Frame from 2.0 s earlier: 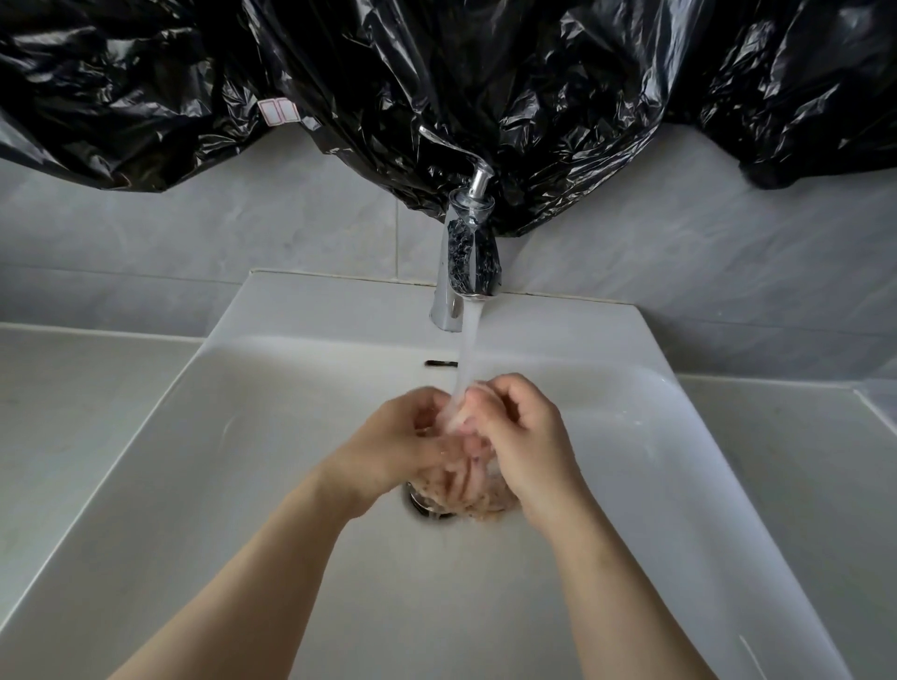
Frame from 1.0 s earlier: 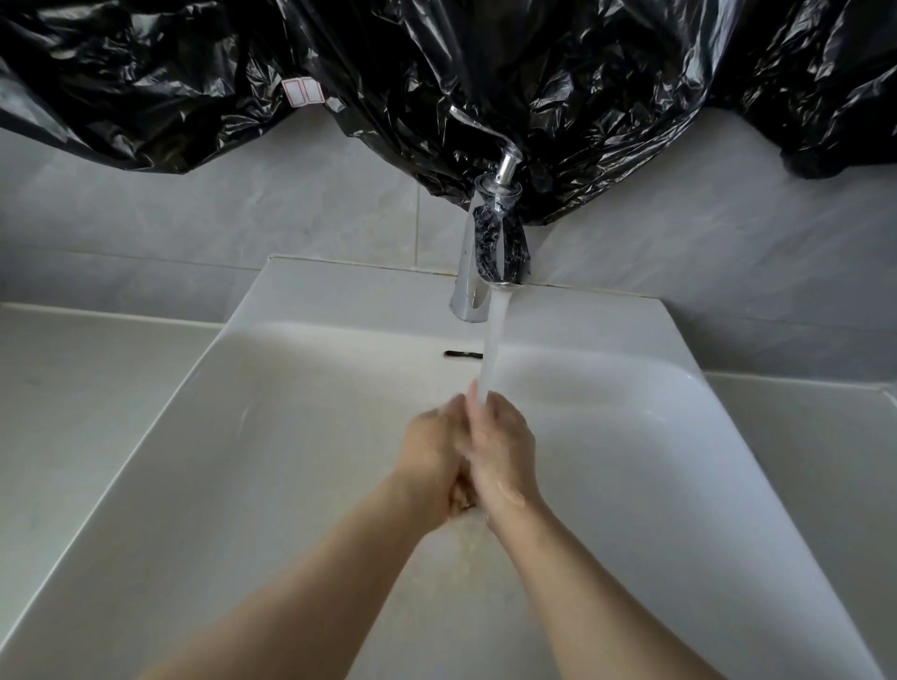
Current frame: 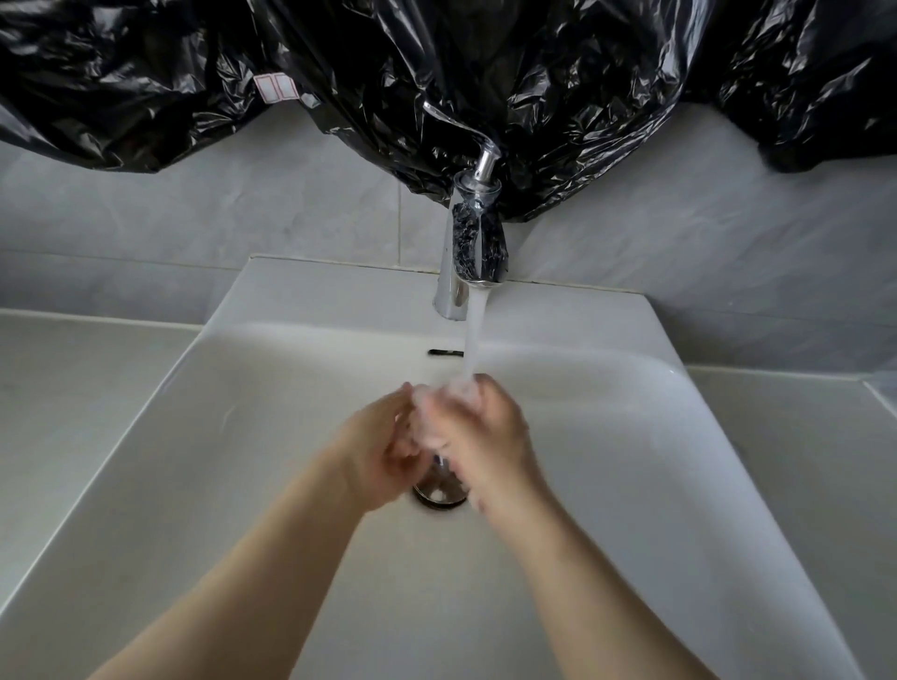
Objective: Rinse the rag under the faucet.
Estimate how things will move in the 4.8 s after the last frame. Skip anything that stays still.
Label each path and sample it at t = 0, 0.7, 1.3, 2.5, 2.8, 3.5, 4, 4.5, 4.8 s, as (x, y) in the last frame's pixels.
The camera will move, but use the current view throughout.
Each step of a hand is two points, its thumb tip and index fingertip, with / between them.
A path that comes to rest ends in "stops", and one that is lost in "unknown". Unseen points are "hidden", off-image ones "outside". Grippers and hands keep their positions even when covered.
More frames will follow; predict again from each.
pink patterned rag: (437, 416) (443, 421) (441, 427) (473, 442) (456, 451) (448, 430) (442, 414) (449, 427) (465, 430)
chrome faucet lever: (460, 126) (460, 126) (460, 126) (460, 126) (460, 126) (460, 126) (460, 126) (465, 133) (445, 172)
left hand: (421, 385)/(427, 408) (419, 406)/(418, 395) (431, 359)/(432, 390) (458, 380)/(467, 376) (473, 400)/(459, 406) (458, 396)/(475, 419) (409, 407)/(430, 390) (448, 212)/(441, 103) (410, 238)/(418, 173)
right hand: (418, 387)/(434, 407) (479, 379)/(480, 389) (463, 371)/(420, 406) (462, 377)/(454, 376) (481, 353)/(476, 351) (454, 365)/(444, 398) (430, 423)/(440, 393) (462, 412)/(439, 410) (473, 404)/(470, 392)

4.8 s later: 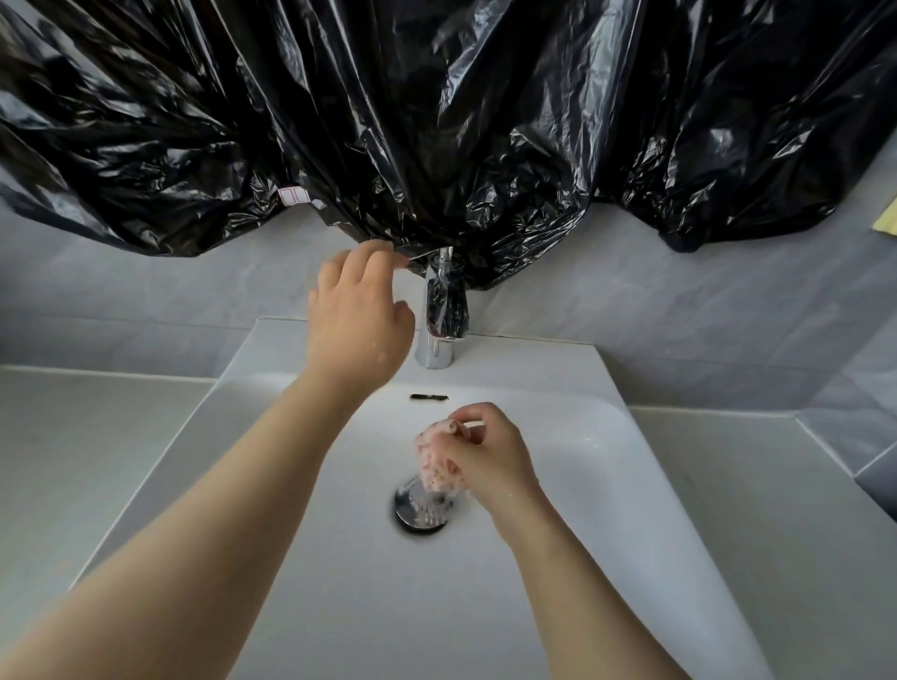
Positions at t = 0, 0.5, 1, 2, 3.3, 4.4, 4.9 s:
pink patterned rag: (439, 457) (429, 462) hidden hidden hidden (463, 383) (421, 446)
left hand: (394, 306)/(400, 259) (419, 435)/(447, 463) (423, 513)/(442, 491) (398, 452)/(417, 451) (399, 480)/(407, 487) (440, 384)/(449, 393) (404, 337)/(404, 349)
right hand: (445, 435)/(443, 425) (419, 445)/(428, 450) (416, 500)/(393, 419) (454, 457)/(438, 461) (444, 478)/(436, 456) (465, 383)/(455, 369) (436, 413)/(442, 379)

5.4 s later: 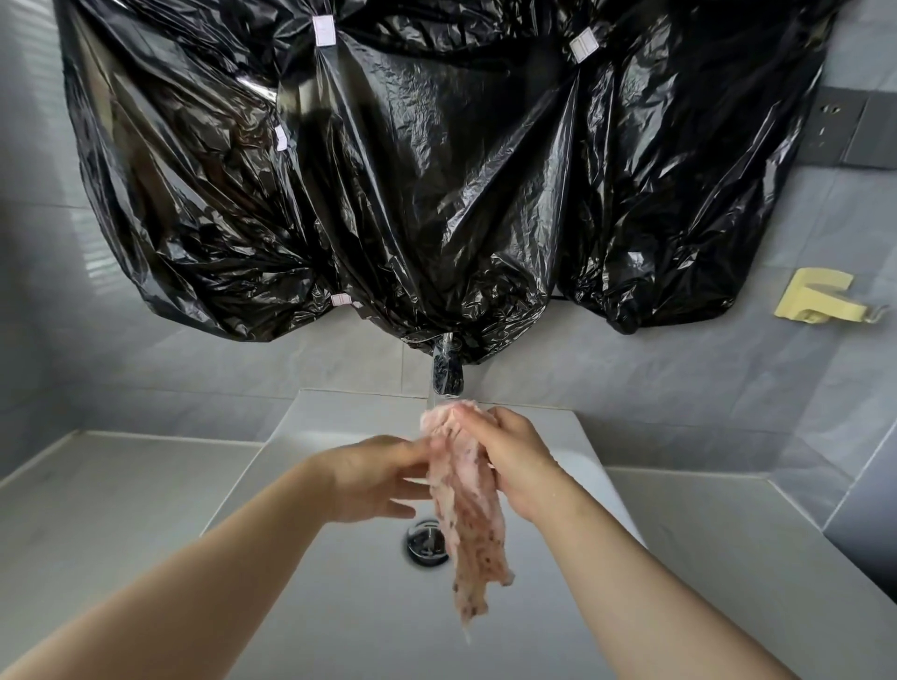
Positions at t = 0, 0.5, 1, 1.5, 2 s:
pink patterned rag: (465, 505) (452, 492) (471, 496) (504, 474) (516, 425)
left hand: (457, 452)/(454, 468) (441, 457)/(451, 470) (456, 491)/(467, 450) (500, 443)/(497, 445) (508, 431)/(510, 412)
right hand: (449, 407)/(455, 423) (474, 450)/(476, 405) (481, 460)/(478, 446) (526, 450)/(532, 427) (520, 433)/(517, 419)

